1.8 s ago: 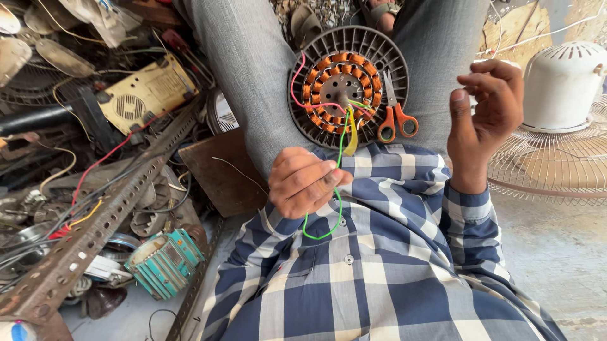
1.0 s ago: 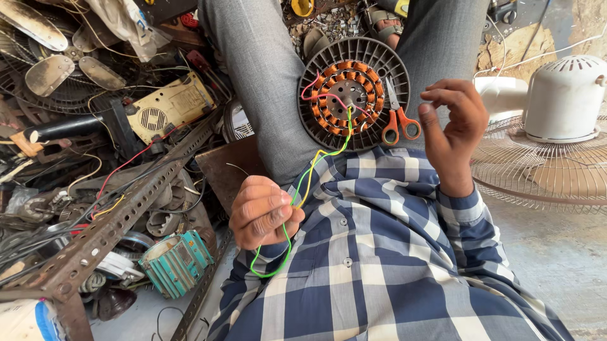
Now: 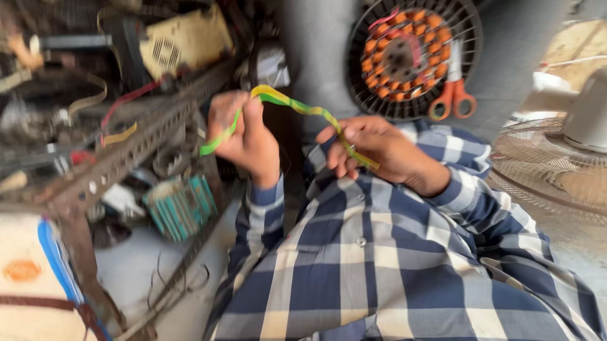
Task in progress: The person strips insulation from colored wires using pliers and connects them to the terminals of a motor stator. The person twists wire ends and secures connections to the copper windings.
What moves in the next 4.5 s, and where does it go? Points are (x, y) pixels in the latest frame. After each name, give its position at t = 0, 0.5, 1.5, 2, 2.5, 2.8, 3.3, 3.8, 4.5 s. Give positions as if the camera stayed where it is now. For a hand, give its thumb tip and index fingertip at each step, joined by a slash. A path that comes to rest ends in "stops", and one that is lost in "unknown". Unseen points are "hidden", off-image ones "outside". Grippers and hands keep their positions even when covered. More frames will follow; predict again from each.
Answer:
green and yellow wires: (275, 97) (262, 89) (320, 99) (318, 117) (321, 116) (329, 116) (332, 118) (334, 117) (321, 114)
left hand: (252, 100)/(245, 100) (242, 94)/(236, 92) (360, 124)/(353, 110) (350, 126)/(348, 125) (366, 134)/(359, 127) (369, 144)/(365, 136) (370, 145)/(366, 137) (371, 151)/(368, 141) (359, 141)/(356, 136)
right hand: (347, 129)/(323, 142) (347, 125)/(331, 136) (352, 125)/(346, 133) (390, 127)/(393, 113) (374, 133)/(380, 128) (377, 134)/(383, 130) (378, 136)/(383, 134) (377, 137)/(382, 135) (386, 139)/(389, 137)

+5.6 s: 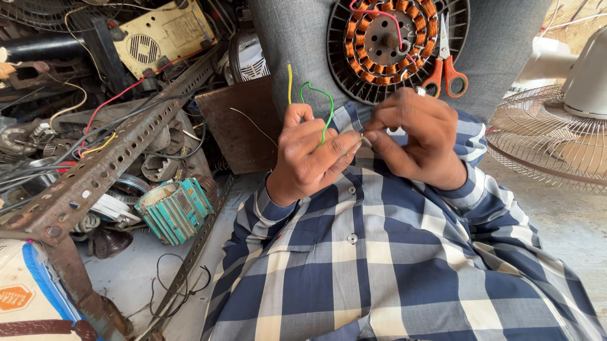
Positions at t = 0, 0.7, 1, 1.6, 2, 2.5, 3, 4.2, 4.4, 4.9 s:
green and yellow wires: (322, 116) (326, 116) (319, 114) (318, 112) (312, 111) (300, 110) (217, 120) (276, 168) stops
orange-handled scissors: (444, 65) (444, 65) (444, 65) (444, 65) (444, 65) hidden hidden (500, 9) outside outside
left hand: (361, 145)/(357, 134) (361, 146)/(358, 137) (357, 143)/(355, 132) (359, 143)/(355, 131) (354, 140)/(349, 130) (344, 137)/(340, 128) (228, 114)/(226, 110) outside outside outside
right hand: (368, 132)/(376, 127) (372, 131)/(377, 129) (370, 131)/(376, 127) (359, 141)/(368, 130) (382, 135)/(385, 129) (412, 123)/(409, 120) outside outside outside outside

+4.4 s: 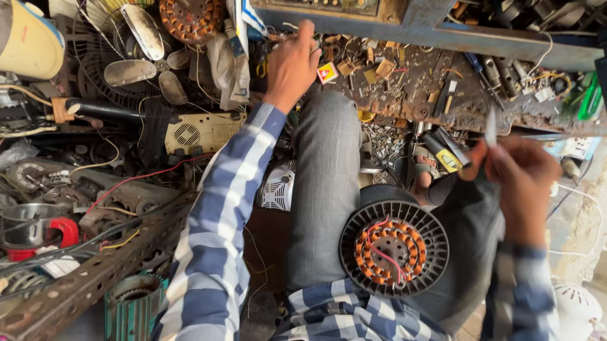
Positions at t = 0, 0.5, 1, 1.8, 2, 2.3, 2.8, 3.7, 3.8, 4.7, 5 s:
orange-handled scissors: (484, 152) (441, 88) stops
thin silver solder wire: hidden hidden (306, 54) (400, 106) (396, 109) (395, 100) hidden hidden hidden hidden hidden
left hand: (321, 46)/(311, 31) (327, 44)/(316, 49) (302, 32)/(283, 42) (396, 106)/(398, 82) (393, 105)/(387, 75) (379, 86)/(366, 60) (316, 49)/(307, 58) (323, 72)/(305, 72) (316, 65)/(300, 73) (318, 63)/(315, 69) (304, 72)/(283, 73)
right hand: (495, 154)/(499, 157) (468, 89)/(472, 82) (481, 91)/(486, 89) (412, 135)/(410, 134) (415, 132)/(411, 128) (416, 128)/(419, 126) (414, 123)/(421, 122) (415, 120)/(421, 116) stops

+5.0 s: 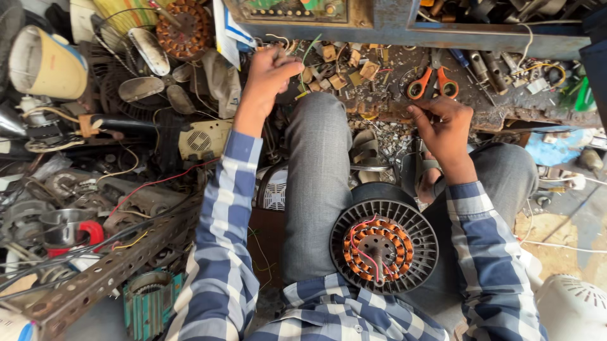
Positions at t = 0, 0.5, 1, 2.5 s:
short green wire: (307, 59) (311, 71) (390, 74) (389, 73)
left hand: (298, 68)/(278, 71) (304, 92)/(288, 100) (367, 92)/(358, 95) (381, 130)/(388, 115)
right hand: (410, 106)/(415, 103) (405, 104)/(404, 97) (407, 106)/(411, 99) unknown

